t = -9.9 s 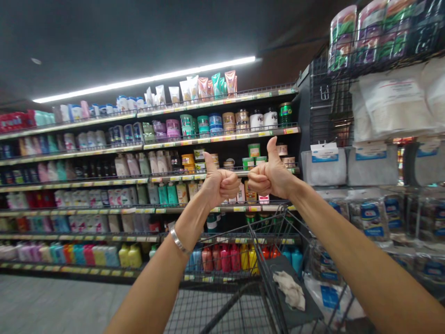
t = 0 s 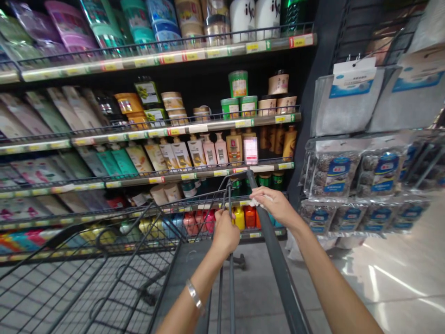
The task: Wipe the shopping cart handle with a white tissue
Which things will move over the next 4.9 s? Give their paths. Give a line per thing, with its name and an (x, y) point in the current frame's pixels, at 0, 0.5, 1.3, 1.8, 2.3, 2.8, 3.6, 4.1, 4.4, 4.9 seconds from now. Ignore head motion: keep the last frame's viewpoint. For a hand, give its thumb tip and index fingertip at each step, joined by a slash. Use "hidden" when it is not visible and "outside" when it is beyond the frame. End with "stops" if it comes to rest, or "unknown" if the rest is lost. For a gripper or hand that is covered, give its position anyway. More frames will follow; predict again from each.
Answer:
crumpled white tissue: (255, 200) (245, 180) (292, 314) (284, 279) (252, 184) (251, 176) (294, 277) (280, 284) (272, 288) (249, 195)
dark gray wire shopping cart: (156, 274) (152, 274) (155, 278) (159, 271) (162, 269) (163, 271) (161, 278) (160, 283) (160, 284) (159, 286)
left hand: (230, 230)/(236, 220) (231, 228)/(235, 219) (232, 227)/(236, 218) (231, 227)/(236, 217) (233, 225)/(237, 216) (235, 223)/(238, 214) (236, 219)/(239, 212) (240, 222)/(240, 213) stops
right hand: (255, 196)/(250, 199) (245, 181)/(237, 180) outside (299, 288)/(278, 279) (253, 183)/(248, 185) (252, 176)/(249, 176) (322, 316)/(293, 280) unknown

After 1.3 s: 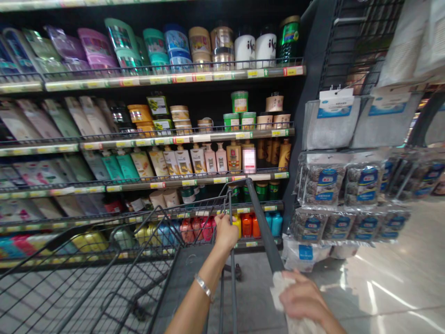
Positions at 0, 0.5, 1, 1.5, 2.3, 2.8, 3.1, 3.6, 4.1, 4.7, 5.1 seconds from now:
crumpled white tissue: (284, 297) (278, 270) (251, 191) (250, 184) (287, 269) (275, 276) (268, 280) (248, 201) (246, 190) (276, 264) hidden
dark gray wire shopping cart: (156, 278) (161, 272) (163, 270) (164, 273) (162, 280) (161, 284) (161, 285) (160, 287) (161, 288) stops
left hand: (231, 231)/(235, 222) (231, 231)/(235, 222) (233, 229)/(236, 220) (234, 228)/(237, 219) (235, 223)/(238, 217) (238, 226)/(239, 218) (240, 226)/(241, 217) (240, 228)/(242, 218) (240, 228)/(242, 219) (239, 226)/(242, 220) (238, 218)/(241, 220)
right hand: (308, 333)/(288, 316) (290, 277)/(273, 270) (252, 190)/(247, 192) (251, 184)/(248, 183) (308, 300)/(285, 272) unknown

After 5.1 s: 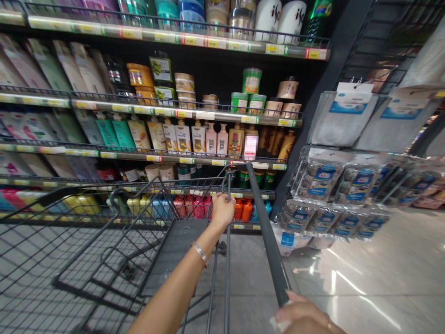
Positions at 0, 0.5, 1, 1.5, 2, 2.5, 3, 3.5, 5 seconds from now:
crumpled white tissue: hidden hidden hidden (226, 241) (230, 275) (228, 194) (227, 178) (225, 198) (228, 229)
dark gray wire shopping cart: (148, 252) (146, 254) (143, 259) (145, 258) (144, 258) (142, 256) (143, 256) (138, 263) (140, 265)
left hand: (231, 199)/(234, 201) (218, 218)/(226, 216) (217, 232)/(227, 229) (218, 236)/(228, 227) (216, 235)/(229, 230) (227, 228)/(230, 233) (227, 225)/(228, 231) (227, 222)/(227, 232) (225, 227)/(228, 229)

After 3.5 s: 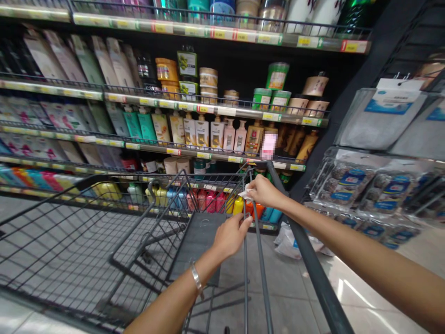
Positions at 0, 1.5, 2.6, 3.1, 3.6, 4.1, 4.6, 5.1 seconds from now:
crumpled white tissue: (246, 194) (253, 224) (244, 177) (246, 194) (251, 230) (289, 280) (316, 244) (284, 185)
dark gray wire shopping cart: (167, 248) (169, 249) (170, 243) (169, 245) (170, 250) (183, 248) (193, 236) (194, 231)
left hand: (250, 218)/(247, 227) (247, 222)/(248, 225) (249, 221)/(246, 227) (249, 220)/(246, 227) (237, 211)/(242, 220) (253, 223)/(257, 228) (262, 254)/(267, 242) (258, 250)/(264, 241)
right hand: (250, 192)/(247, 196) (256, 224)/(251, 229) (249, 176)/(246, 178) (248, 194)/(247, 196) (255, 230)/(253, 237) (302, 284)/(293, 290) (321, 254)/(308, 242) (288, 185)/(279, 186)

